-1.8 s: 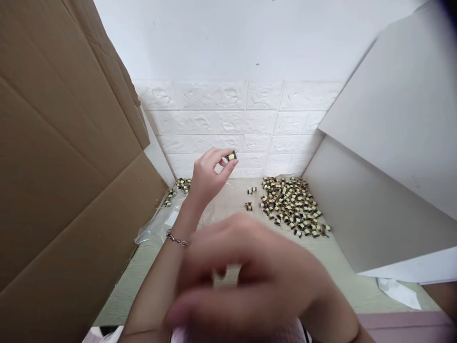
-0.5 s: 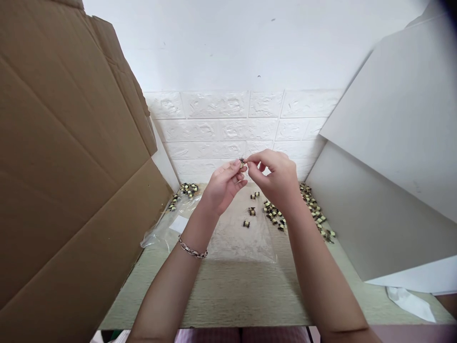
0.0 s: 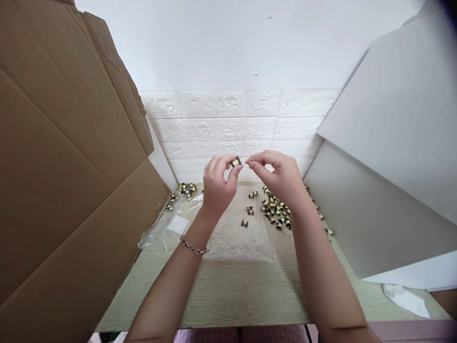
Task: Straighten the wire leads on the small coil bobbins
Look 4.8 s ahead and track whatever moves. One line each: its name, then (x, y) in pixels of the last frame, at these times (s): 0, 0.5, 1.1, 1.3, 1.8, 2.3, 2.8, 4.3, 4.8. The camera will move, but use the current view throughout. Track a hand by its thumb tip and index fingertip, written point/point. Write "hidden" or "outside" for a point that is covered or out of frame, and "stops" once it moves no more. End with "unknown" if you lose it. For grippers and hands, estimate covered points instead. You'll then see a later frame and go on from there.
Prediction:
left hand: (241, 166)/(240, 160) (240, 168)/(239, 159) (243, 170)/(242, 160) (246, 170)/(245, 161) (247, 170)/(247, 158) (247, 167)/(245, 157) (244, 163)/(250, 164) (239, 161)/(245, 166) (244, 167)/(246, 160)

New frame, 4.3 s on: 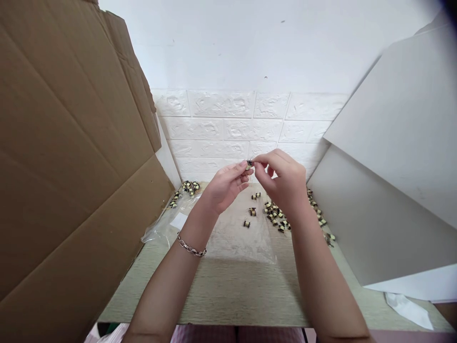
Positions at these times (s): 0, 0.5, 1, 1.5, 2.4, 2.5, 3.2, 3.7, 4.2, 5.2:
left hand: (247, 161)/(252, 166) (252, 167)/(254, 160) (251, 169)/(251, 158) (249, 171)/(250, 158) (254, 168)/(251, 157) (254, 168)/(252, 156) (257, 169)/(257, 159) (259, 173)/(261, 164) (250, 162)/(256, 163) (244, 159)/(251, 170)
right hand: (258, 164)/(253, 166) (265, 166)/(260, 168) (264, 168)/(259, 171) (258, 169)/(254, 172) (259, 165)/(257, 170) (259, 166)/(257, 170) (259, 167)/(258, 171) (259, 170)/(261, 174) (257, 168)/(257, 173) (255, 167)/(249, 168)

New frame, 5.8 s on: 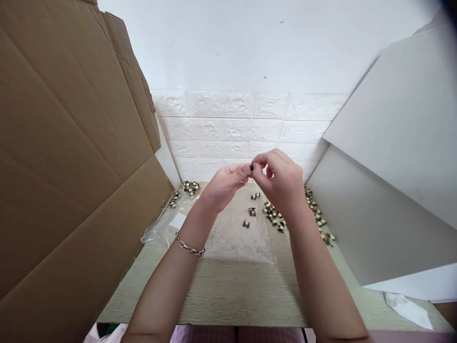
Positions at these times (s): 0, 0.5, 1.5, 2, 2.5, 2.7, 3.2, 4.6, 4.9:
small yellow and black coil bobbin: (251, 170) (245, 169) (245, 168) (248, 172) (248, 168) (247, 169) (247, 161) (243, 168) (242, 174)
left hand: (250, 164)/(259, 173) (252, 173)/(251, 169) (249, 170)/(245, 165) (254, 177)/(254, 175) (247, 165)/(250, 174) (245, 162)/(249, 173) (250, 164)/(250, 160) (246, 170)/(243, 165) (247, 175)/(246, 177)
right hand: (257, 165)/(254, 167) (257, 169)/(253, 172) (255, 170)/(252, 172) (257, 169)/(253, 172) (257, 165)/(251, 169) (256, 166)/(251, 169) (257, 167)/(251, 169) (249, 169)/(247, 172) (248, 172)/(245, 176)

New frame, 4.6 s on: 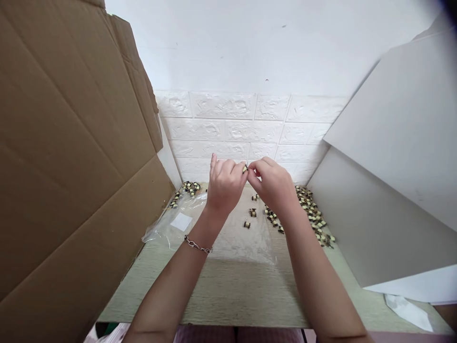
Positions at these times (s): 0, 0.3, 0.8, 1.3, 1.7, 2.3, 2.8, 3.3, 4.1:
small yellow and black coil bobbin: (245, 169) (244, 175) (248, 171) (249, 172) (253, 171) (253, 173) (250, 173) (247, 173) (239, 161)
left hand: (248, 171)/(245, 166) (249, 177)/(248, 178) (247, 168)/(251, 178) (248, 162)/(251, 174) (250, 163)/(258, 175) (253, 165)/(258, 176) (250, 165)/(251, 178) (247, 165)/(249, 176) (235, 155)/(243, 161)
right hand: (251, 170)/(249, 173) (250, 173)/(247, 177) (256, 169)/(251, 172) (257, 169)/(252, 172) (261, 170)/(256, 173) (261, 171)/(254, 172) (259, 171)/(251, 175) (256, 173)/(249, 177) (259, 175)/(255, 182)

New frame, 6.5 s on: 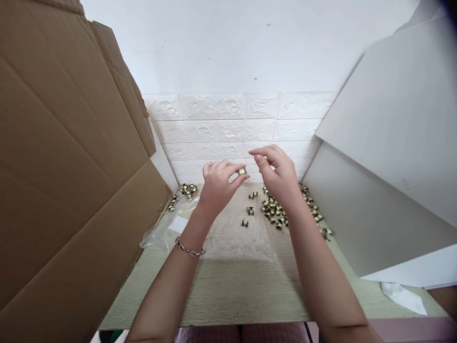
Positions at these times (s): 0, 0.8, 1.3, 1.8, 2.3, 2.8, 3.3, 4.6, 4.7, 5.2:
small yellow and black coil bobbin: (242, 171) (240, 167) (240, 166) (242, 167) (240, 167) (233, 165) (238, 165) (235, 164) (238, 166) (246, 171)
left hand: (250, 175)/(248, 169) (249, 172)/(245, 164) (247, 169)/(246, 162) (239, 162)/(245, 167) (236, 161)/(243, 168) (231, 160)/(239, 165) (235, 160)/(245, 166) (242, 168)/(241, 159) (245, 170)/(243, 160) (252, 175)/(250, 165)
right hand: (257, 156)/(249, 155) (254, 164)/(249, 164) (253, 164)/(250, 165) (252, 165)/(247, 168) (252, 164)/(248, 168) (250, 171)/(241, 167) (240, 171)/(237, 170) (276, 146)/(270, 151) (278, 145)/(267, 157) (254, 155)/(241, 167)

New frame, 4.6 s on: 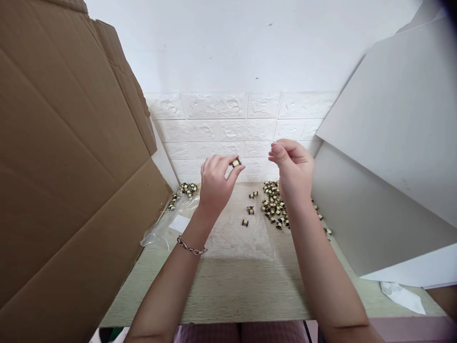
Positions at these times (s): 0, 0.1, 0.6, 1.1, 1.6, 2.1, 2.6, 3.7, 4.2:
small yellow and black coil bobbin: (236, 163) (238, 165) (246, 170) (245, 168) (248, 169) (248, 168) (246, 165) (249, 173) (250, 171)
left hand: (243, 167)/(242, 158) (246, 169)/(243, 159) (253, 174)/(251, 164) (252, 173)/(249, 162) (254, 174)/(251, 163) (254, 171)/(250, 164) (251, 168)/(247, 163) (252, 178)/(250, 172) (256, 176)/(251, 169)
right hand: (276, 145)/(271, 150) (279, 144)/(267, 156) (255, 154)/(242, 166) (255, 156)/(251, 164) (253, 156)/(259, 175) (257, 155)/(262, 175) (256, 155)/(260, 176) (253, 160)/(262, 174) (260, 154)/(260, 175)

